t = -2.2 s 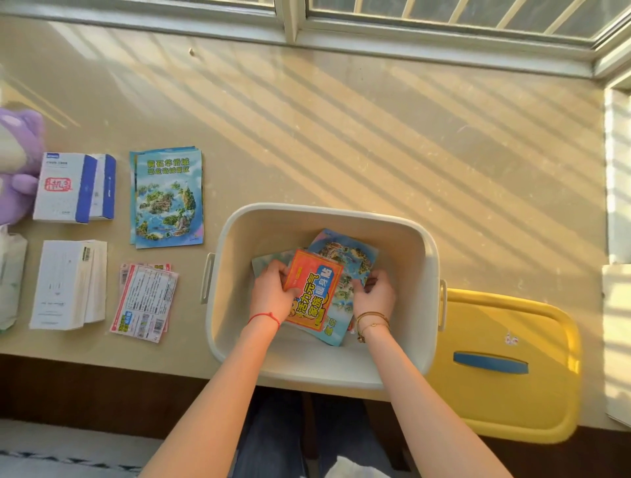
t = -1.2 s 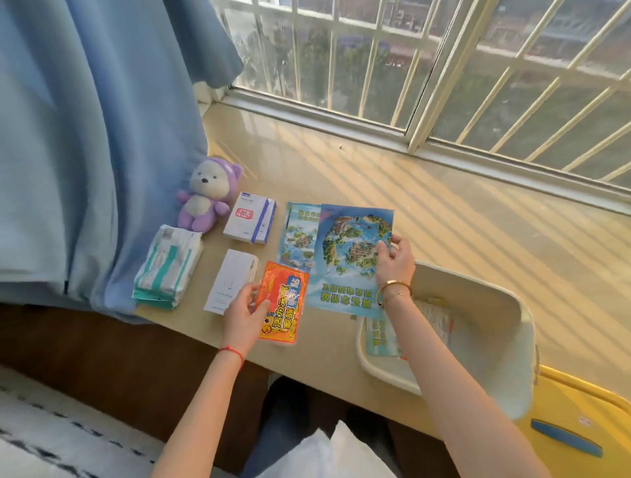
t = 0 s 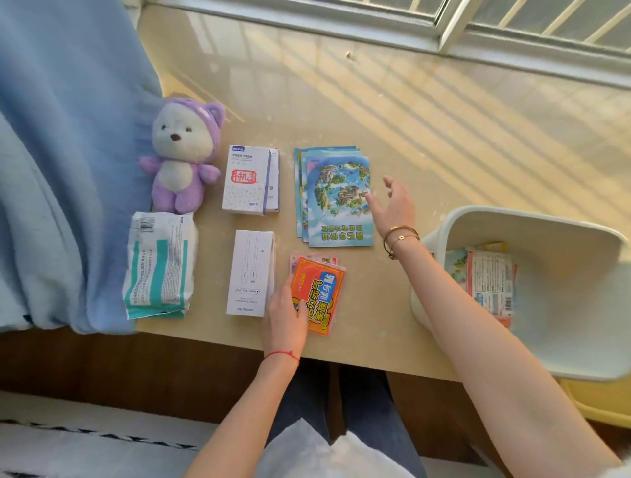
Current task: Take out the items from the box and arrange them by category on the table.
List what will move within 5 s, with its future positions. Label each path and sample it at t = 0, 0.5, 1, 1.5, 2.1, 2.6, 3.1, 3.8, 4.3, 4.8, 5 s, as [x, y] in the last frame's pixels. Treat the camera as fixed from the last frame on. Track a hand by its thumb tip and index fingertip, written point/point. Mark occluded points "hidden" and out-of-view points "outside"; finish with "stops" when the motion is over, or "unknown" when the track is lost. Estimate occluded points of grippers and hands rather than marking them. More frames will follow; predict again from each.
orange warming patch packet: [317, 295] [319, 311] stops
blue-green booklet with label: [457, 268] [457, 268] [457, 268] [457, 268] [488, 281] [444, 257] [328, 204] stops
warming patch packet with white printed back: [490, 284] [490, 284] [490, 284] [490, 284] [539, 277] [528, 253] [386, 226] [314, 286] [307, 292] stops
left hand: [305, 298]/[295, 274] [367, 291]/[364, 270] [494, 283]/[487, 260] [459, 276]/[451, 252] [477, 274]/[480, 262] [438, 285]/[426, 263] [315, 216]/[310, 207] [268, 235]/[268, 219] [284, 291]/[285, 275] [460, 311]/[459, 292] [492, 316]/[492, 300]
right hand: [367, 193]/[383, 179] [517, 285]/[524, 265] [534, 299]/[550, 281] [488, 289]/[519, 268] [550, 277]/[553, 266] [559, 249]/[552, 236] [404, 222]/[406, 211] [321, 279]/[324, 271] [362, 297]/[371, 278] [546, 312]/[561, 297] [523, 304]/[547, 288]

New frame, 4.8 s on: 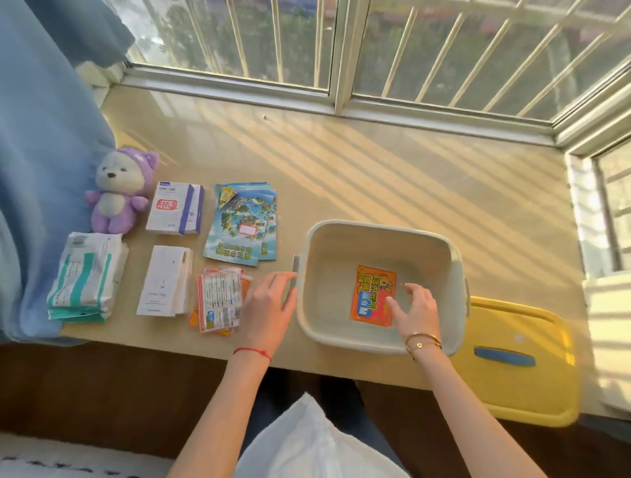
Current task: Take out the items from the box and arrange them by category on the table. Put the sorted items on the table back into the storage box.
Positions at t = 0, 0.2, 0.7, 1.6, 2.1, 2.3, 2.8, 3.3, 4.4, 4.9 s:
orange warming patch packet: [374, 295] [374, 295] [372, 296] [363, 282] [205, 298] [202, 295] [215, 293] [216, 294] [262, 233] [264, 233]
left hand: [292, 290]/[294, 275] [328, 298]/[329, 285] [337, 297]/[338, 285] [274, 315]/[272, 296] [120, 317]/[123, 300] [113, 304]/[118, 289] [144, 286]/[150, 273] [149, 280]/[154, 268] [235, 227]/[210, 208] [235, 227]/[206, 215]
right hand: [388, 299]/[405, 289] [386, 299]/[413, 287] [375, 297]/[395, 284] [366, 271]/[369, 270] [215, 287]/[217, 285] [211, 287]/[217, 285] [206, 293]/[248, 289] [208, 294]/[241, 290] [253, 231]/[271, 230] [253, 230]/[272, 230]

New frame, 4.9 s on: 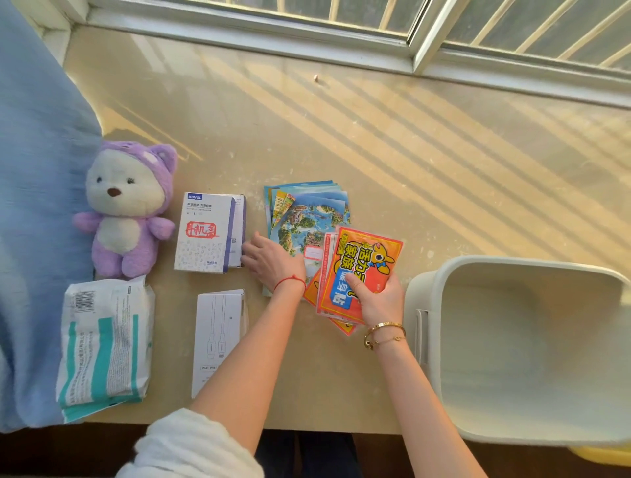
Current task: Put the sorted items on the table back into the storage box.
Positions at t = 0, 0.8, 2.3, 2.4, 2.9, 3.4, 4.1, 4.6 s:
blue-green booklet with label: [304, 235] [302, 239] [507, 350] [498, 347] [464, 334] [462, 340] stops
orange warming patch packet: [361, 275] [358, 278] [564, 339] [548, 335] [517, 327] stops
left hand: [299, 252]/[257, 237] [299, 252]/[267, 225] [504, 363]/[472, 324] [494, 356]/[471, 327] [454, 340]/[423, 324] [502, 375]/[490, 347] [119, 441]/[112, 407] [163, 372]/[161, 345]
right hand: [346, 272]/[366, 265] [343, 274]/[364, 266] [556, 343]/[566, 326] [541, 340]/[549, 322] [511, 330]/[531, 319] [583, 362]/[584, 338] [274, 403]/[287, 368] [206, 362]/[244, 327]

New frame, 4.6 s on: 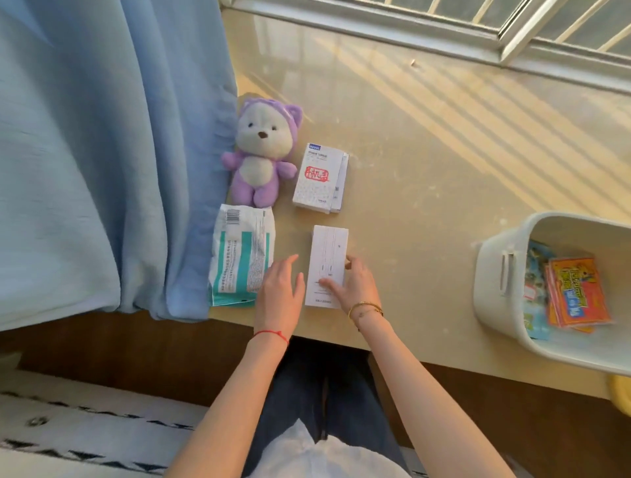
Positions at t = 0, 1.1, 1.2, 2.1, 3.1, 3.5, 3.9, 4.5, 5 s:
slim white cable box: [326, 266] [450, 277] [487, 285] [571, 282] [556, 282] stops
slim white cable box: hidden [373, 256] [404, 259] [531, 276] [532, 288] stops
white and blue box with red stamp: [318, 176] [318, 176] [318, 176] [318, 176] [318, 176] [318, 176] [318, 176] [350, 179] [380, 193]
left hand: [300, 272]/[296, 254] [377, 270]/[351, 234] [409, 274]/[384, 233] [539, 287]/[512, 260] [541, 281]/[531, 262] [331, 231]/[321, 214] [282, 186]/[281, 173] [313, 188]/[300, 181] [334, 202]/[317, 184]
right hand: [321, 277]/[346, 258] [447, 290]/[471, 271] [486, 298]/[511, 279] [575, 288]/[582, 276] [624, 280]/[621, 262] [442, 244]/[446, 228] [330, 189]/[361, 180] [341, 189]/[362, 182] [378, 203]/[402, 188]

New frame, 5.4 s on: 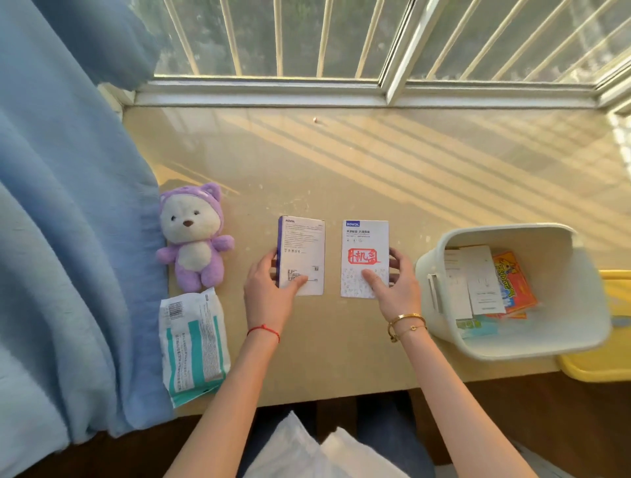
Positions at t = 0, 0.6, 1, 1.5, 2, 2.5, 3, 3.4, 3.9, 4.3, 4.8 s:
white and blue box with red stamp: [365, 258] [542, 272] [498, 271] [490, 275] stops
white and blue box: [301, 255] [486, 267] [466, 274] [462, 280] stops
teal and white wipes pack with barcode: [194, 344] [194, 344] [194, 344] [194, 344] [194, 344] [194, 344] [198, 336] [239, 325] [290, 331] [431, 326] [611, 295]
teal and white wipes pack with flip lid: hidden hidden hidden hidden hidden hidden [189, 394] [184, 347] [199, 354] [340, 344] [556, 299]
left hand: [306, 277]/[279, 247] [502, 288]/[467, 257] [478, 291]/[450, 268] [477, 289]/[451, 263] [392, 336]/[377, 317] [148, 395]/[134, 376] [155, 359]/[143, 346] [182, 350]/[163, 340] [201, 352]/[180, 348] [343, 349]/[311, 329] [576, 300]/[542, 285]
right hand: [365, 271]/[386, 249] [543, 282]/[559, 262] [498, 279]/[510, 262] [507, 279]/[517, 261] [474, 298]/[473, 276] [252, 354]/[262, 324] [184, 352]/[210, 332] [231, 338]/[245, 326] [287, 342]/[299, 331] [451, 346]/[457, 330] outside

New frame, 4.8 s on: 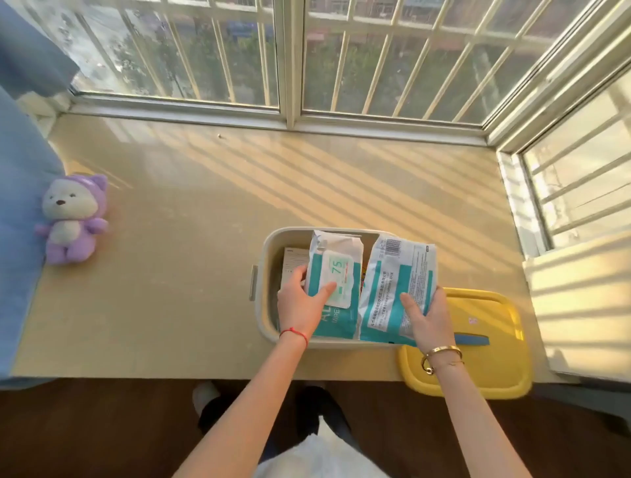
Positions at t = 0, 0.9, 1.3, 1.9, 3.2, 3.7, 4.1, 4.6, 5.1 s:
teal and white wipes pack with barcode: [397, 290] [378, 286] [365, 293] [371, 289] stops
teal and white wipes pack with flip lid: [333, 284] [345, 307] [345, 307] [345, 307] [345, 307] [345, 307] [345, 307] hidden hidden
purple plush bear: [72, 218] [72, 218] [72, 218] [72, 218] [74, 213] [78, 225] [216, 267] [306, 284] [304, 286]
left hand: [334, 281]/[316, 268] [327, 283]/[325, 271] [306, 289]/[306, 277] [142, 311]/[140, 293] outside outside [88, 282]/[94, 266] [238, 316]/[239, 300] [254, 326]/[257, 309]
right hand: [404, 294]/[415, 287] [387, 286]/[398, 282] [372, 294]/[390, 278] [290, 283]/[293, 260] [59, 237]/[91, 218] [60, 248]/[101, 232] [202, 297]/[237, 273] [306, 305]/[325, 289] [316, 308]/[335, 288]

